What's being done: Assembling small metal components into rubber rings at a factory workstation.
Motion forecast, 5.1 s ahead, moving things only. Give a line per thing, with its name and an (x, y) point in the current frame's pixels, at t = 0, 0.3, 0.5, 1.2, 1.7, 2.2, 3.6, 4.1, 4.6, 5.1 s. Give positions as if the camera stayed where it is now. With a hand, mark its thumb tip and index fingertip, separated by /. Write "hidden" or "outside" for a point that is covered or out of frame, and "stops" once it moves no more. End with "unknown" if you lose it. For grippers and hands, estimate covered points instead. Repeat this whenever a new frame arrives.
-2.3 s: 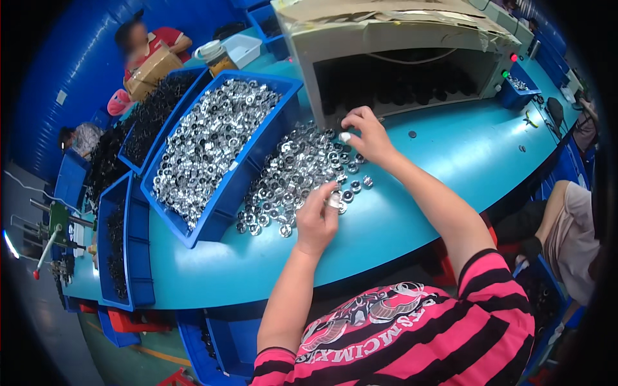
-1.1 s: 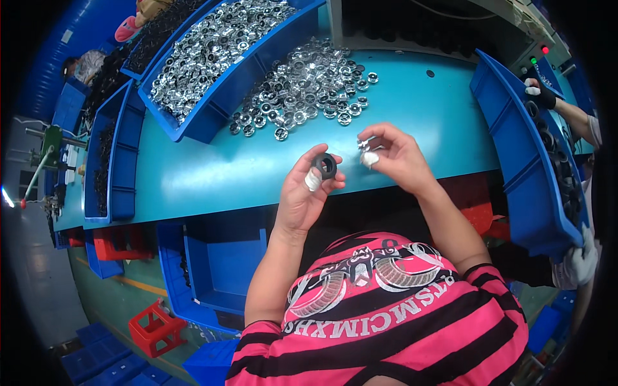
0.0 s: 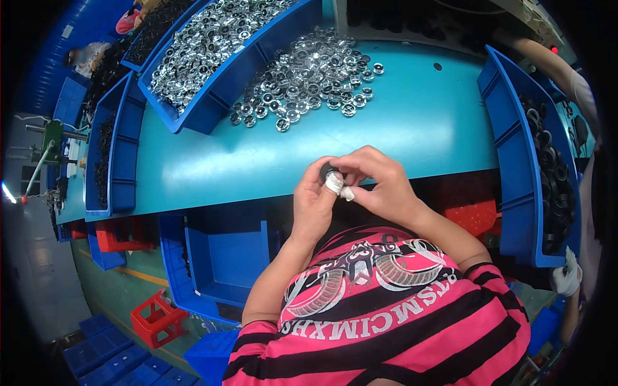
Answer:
black rubber ring: (330, 174) (330, 177) (330, 175) (337, 165) (346, 162) (344, 161) (339, 160) (235, 224) (211, 275) (211, 275)
chrome wheel hub: (335, 178) (332, 180) (333, 178) (342, 169) (348, 164) (346, 161) (339, 160) (235, 224) (211, 275) (211, 275)
left hand: (339, 176)/(335, 158) (331, 177)/(332, 162) (335, 174)/(333, 162) (337, 165)/(340, 151) (355, 176)/(342, 140) (355, 171)/(344, 141) (352, 173)/(339, 143) (240, 233)/(225, 214) (252, 217)/(242, 201) (342, 180)/(334, 150)
right hand: (349, 187)/(337, 164) (348, 192)/(339, 168) (345, 194)/(336, 168) (350, 177)/(342, 160) (348, 165)/(343, 157) (349, 161)/(340, 156) (352, 148)/(343, 150) (386, 104)/(382, 96) (410, 55)/(412, 43) (352, 188)/(341, 157)

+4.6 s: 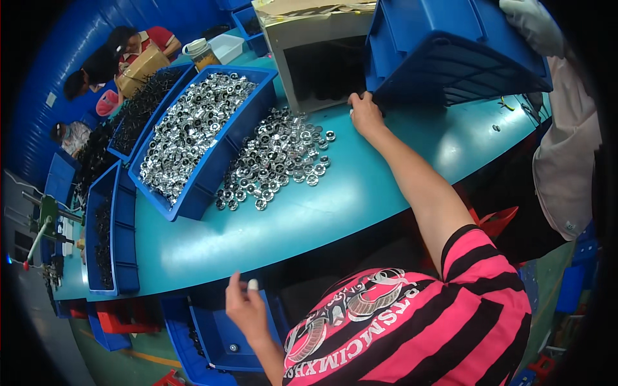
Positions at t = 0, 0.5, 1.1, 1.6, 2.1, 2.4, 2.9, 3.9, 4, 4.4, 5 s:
black rubber ring: hidden (310, 236) (294, 251) (284, 252) (284, 254) (285, 253) (286, 252) (293, 251) (293, 251) (285, 253) (284, 249)
chrome wheel hub: hidden hidden (328, 160) (321, 214) (311, 237) (311, 239) (310, 240) (301, 253) (301, 253) (286, 255) (285, 250)
left hand: (250, 288)/(238, 276) (316, 241)/(304, 218) (312, 254)/(292, 236) (268, 254)/(291, 238) (264, 256)/(278, 239) (267, 257)/(278, 240) (266, 257)/(283, 249) (288, 257)/(290, 243) (290, 257)/(290, 243) (285, 255)/(282, 243) (285, 248)/(283, 239)
right hand: (354, 111)/(353, 100) (325, 246)/(311, 223) (331, 168)/(324, 157) (324, 223)/(317, 209) (314, 245)/(304, 232) (315, 247)/(306, 236) (313, 251)/(305, 236) (311, 254)/(301, 246) (310, 254)/(300, 246) (302, 256)/(291, 239) (300, 250)/(289, 242)

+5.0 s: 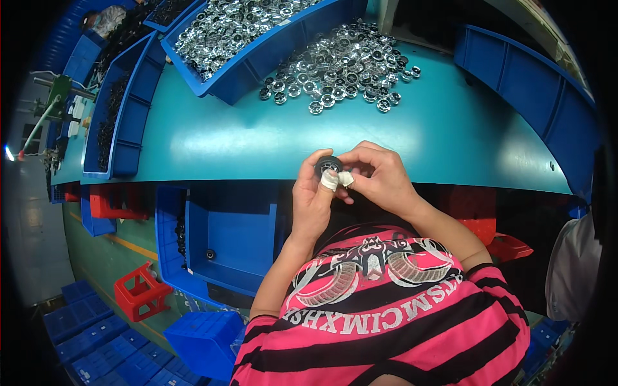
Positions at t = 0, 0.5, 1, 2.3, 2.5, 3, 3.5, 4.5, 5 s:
black rubber ring: (329, 167) (326, 167) (337, 170) (336, 161) (339, 164) (251, 201) (248, 213) (238, 242) (238, 242)
chrome wheel hub: (330, 169) (335, 171) (339, 172) (336, 162) (339, 164) (251, 201) (248, 213) (238, 242) (238, 242)
left hand: (332, 166)/(332, 155) (333, 168)/(329, 151) (349, 185)/(337, 150) (344, 170)/(334, 144) (351, 176)/(337, 145) (266, 206)/(247, 190) (263, 218)/(247, 201) (302, 141)/(301, 125) (322, 136)/(323, 118)
right hand: (347, 176)/(338, 162) (346, 179)/(338, 164) (344, 175)/(337, 165) (350, 157)/(339, 148) (350, 152)/(340, 148) (386, 102)/(381, 98) (401, 41)/(401, 28) (453, 12)/(454, 10) (410, 3)/outside

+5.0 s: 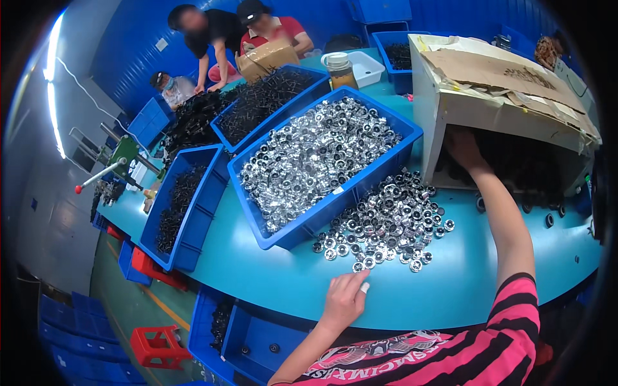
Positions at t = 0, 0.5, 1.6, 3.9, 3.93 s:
black rubber ring: hidden hidden (449, 198) (391, 309) (392, 309)
left hand: (362, 286)/(365, 273) (364, 286)/(367, 275) (359, 283)/(364, 273) (394, 327)/(400, 303) (393, 326)/(401, 302)
right hand: (449, 132)/(446, 126) (442, 101)/(444, 93) (457, 217)/(454, 193) (415, 326)/(416, 308) (415, 327)/(416, 309)

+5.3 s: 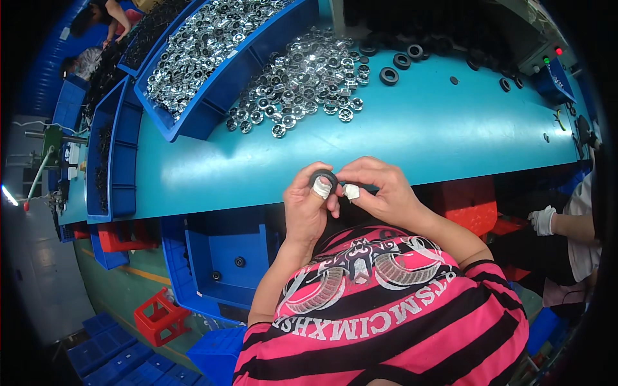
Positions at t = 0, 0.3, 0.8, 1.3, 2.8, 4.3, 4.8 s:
black rubber ring: (323, 181) (334, 178) (335, 180) (340, 174) (343, 177) (217, 278) (217, 278)
chrome wheel hub: hidden (335, 181) (338, 177) (341, 174) (345, 176) (217, 278) (217, 278)
black rubber ring: (388, 76) (388, 76) (388, 76) (388, 76) (388, 76) (347, 181) (336, 183)
left hand: (322, 178)/(329, 165) (334, 177)/(340, 163) (335, 180)/(338, 166) (348, 188)/(336, 154) (351, 188)/(345, 162) (327, 172)/(348, 154) (310, 173)/(338, 158)
right hand: (347, 191)/(339, 178) (351, 186)/(345, 172) (352, 187)/(346, 172) (349, 177)/(342, 167) (355, 180)/(345, 165) (361, 195)/(347, 161) (366, 118)/(358, 100)

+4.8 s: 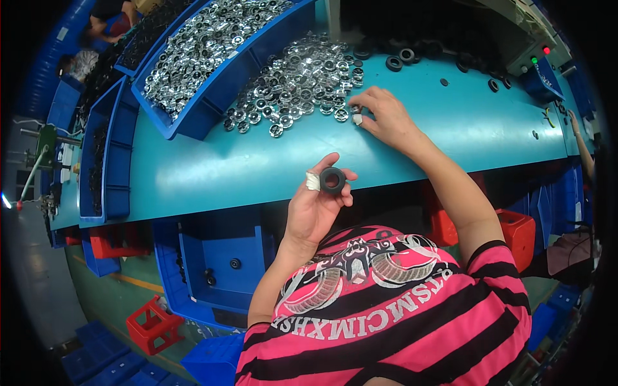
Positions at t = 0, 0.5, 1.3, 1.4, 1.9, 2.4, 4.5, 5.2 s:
black rubber ring: (332, 180) (330, 176) (333, 170) (333, 170) (338, 170) (338, 167) (340, 173) (291, 196)
chrome wheel hub: (355, 109) (369, 146) (359, 166) (360, 168) (347, 170) (342, 170) (345, 172) (287, 198)
left hand: (308, 170)/(334, 156) (346, 186)/(326, 160) (309, 167)/(338, 156) (309, 167)/(337, 156) (325, 171)/(338, 154) (336, 171)/(342, 156) (351, 186)/(337, 158) (293, 208)/(280, 189)
right hand: (360, 118)/(352, 102) (368, 158)/(366, 137) (361, 180)/(353, 159) (360, 181)/(354, 161) (352, 182)/(355, 166) (354, 177)/(351, 169) (352, 171)/(342, 163) (360, 164)/(353, 154)

